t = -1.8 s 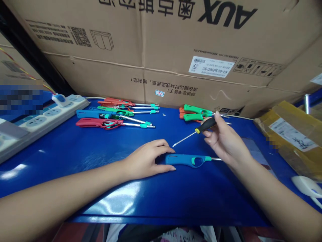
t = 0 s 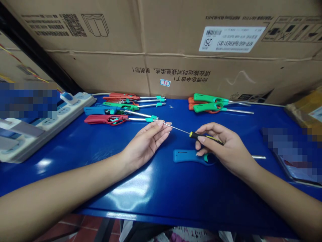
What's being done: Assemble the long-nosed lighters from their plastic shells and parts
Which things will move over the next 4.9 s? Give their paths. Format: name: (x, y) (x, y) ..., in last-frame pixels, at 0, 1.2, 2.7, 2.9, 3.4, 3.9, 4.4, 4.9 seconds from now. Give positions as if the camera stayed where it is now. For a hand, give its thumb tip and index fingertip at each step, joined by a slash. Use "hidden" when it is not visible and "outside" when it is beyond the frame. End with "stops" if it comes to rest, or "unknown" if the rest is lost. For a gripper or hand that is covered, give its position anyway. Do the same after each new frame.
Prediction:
black and yellow screwdriver: (193, 135) (216, 121) (205, 143) (206, 144) (208, 164) (207, 150) (202, 139) (201, 140)
left hand: (162, 123)/(164, 121) (169, 128)/(174, 124) (183, 168)/(190, 154) (183, 169)/(190, 154) (183, 168)/(189, 158) (183, 169)/(190, 154) stops
right hand: (196, 137)/(198, 133) (224, 118)/(238, 113) (196, 131)/(200, 132) (195, 136)/(199, 134) (194, 154)/(200, 174) (193, 144)/(200, 144) (192, 132)/(196, 128) (195, 137)/(195, 125)

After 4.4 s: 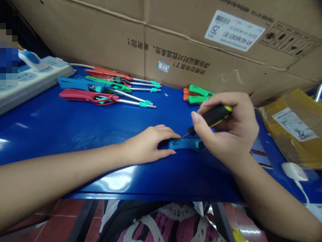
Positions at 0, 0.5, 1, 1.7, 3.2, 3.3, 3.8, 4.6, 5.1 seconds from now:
black and yellow screwdriver: (204, 122) (203, 122) (201, 124) (203, 128) (205, 122) (205, 121) (202, 121) stops
right hand: (193, 116)/(202, 110) (196, 120)/(202, 106) (197, 132)/(197, 96) (198, 132)/(197, 114) (193, 125)/(198, 105) (197, 120)/(199, 100) (202, 126)/(198, 97) (204, 127)/(204, 96) (200, 126)/(198, 104)

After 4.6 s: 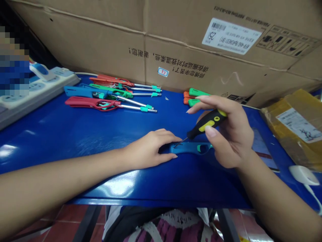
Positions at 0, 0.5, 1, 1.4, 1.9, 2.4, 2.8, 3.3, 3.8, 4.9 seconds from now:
blue long-nosed lighter: (190, 148) (191, 148) (189, 148) (189, 148) (191, 148) (191, 148) (191, 147) (188, 147) (190, 148) (182, 148)
black and yellow screwdriver: (201, 126) (202, 128) (203, 132) (207, 134) (204, 134) (201, 129) (204, 130) (208, 135) (206, 132) (205, 138)
right hand: (204, 131)/(202, 102) (200, 130)/(196, 109) (192, 136)/(197, 117) (194, 136)/(198, 116) (210, 136)/(196, 110) (207, 134)/(198, 108) (205, 132)/(195, 111) (191, 135)/(194, 124) (203, 138)/(198, 112) (195, 137)/(192, 127)

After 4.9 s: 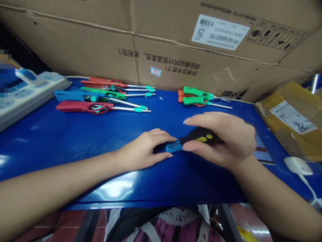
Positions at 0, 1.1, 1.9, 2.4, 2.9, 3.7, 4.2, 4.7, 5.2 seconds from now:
blue long-nosed lighter: (177, 147) (181, 146) (183, 146) (179, 148) (179, 148) (180, 147) (184, 145) (184, 145) (181, 146)
black and yellow screwdriver: (194, 136) (196, 131) (192, 129) (194, 131) (193, 131) (193, 129) (188, 129) (186, 127) (188, 129)
right hand: (185, 136)/(181, 126) (183, 133)/(183, 118) (182, 135)/(179, 116) (178, 137)/(180, 120) (183, 137)/(178, 118) (180, 136)/(176, 116) (189, 137)/(174, 107) (188, 133)/(172, 105) (181, 138)/(171, 116)

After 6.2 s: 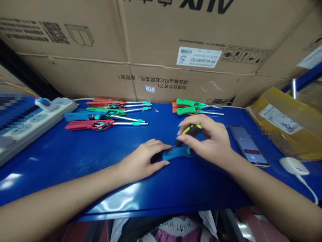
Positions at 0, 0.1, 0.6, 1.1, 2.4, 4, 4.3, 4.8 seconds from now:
blue long-nosed lighter: (181, 152) (186, 151) (181, 151) (185, 122) (195, 111) (195, 109) (193, 110) (190, 109)
black and yellow screwdriver: (184, 136) (188, 133) (213, 102) (220, 99) (202, 113) hidden (200, 113) (198, 124)
green long-nosed lighter: (189, 110) (189, 110) (189, 110) (189, 110) (191, 117) (195, 115) stops
left hand: (170, 162)/(174, 148) (169, 161)/(174, 147) (170, 158)/(175, 144) (179, 127)/(179, 120) (190, 123)/(193, 108) (195, 119)/(195, 106) (193, 119)/(194, 105) (142, 127)/(148, 124)
right hand: (179, 135)/(183, 127) (193, 119)/(195, 118) (219, 104)/(219, 103) (223, 110)/(215, 102) (195, 118)/(194, 119) unknown

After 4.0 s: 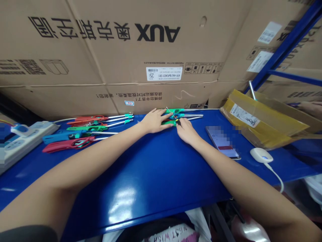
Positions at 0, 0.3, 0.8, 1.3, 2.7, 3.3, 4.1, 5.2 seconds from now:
black and yellow screwdriver: hidden (177, 120) (174, 130) (171, 130) stops
red long-nosed lighter body: (80, 143) (80, 143) (80, 143) (79, 147) (145, 162) (143, 165) (143, 163) (144, 155)
red lighter shell half: (64, 144) (64, 144) (64, 144) (64, 149) (142, 153) (145, 152) (149, 177) (148, 179)
left hand: (173, 126)/(172, 114) (171, 126)/(171, 113) (122, 141)/(127, 137) (115, 144)/(119, 142) (138, 159)/(145, 149) (136, 152)/(141, 149) (127, 174)/(142, 159) (140, 157)/(140, 155)

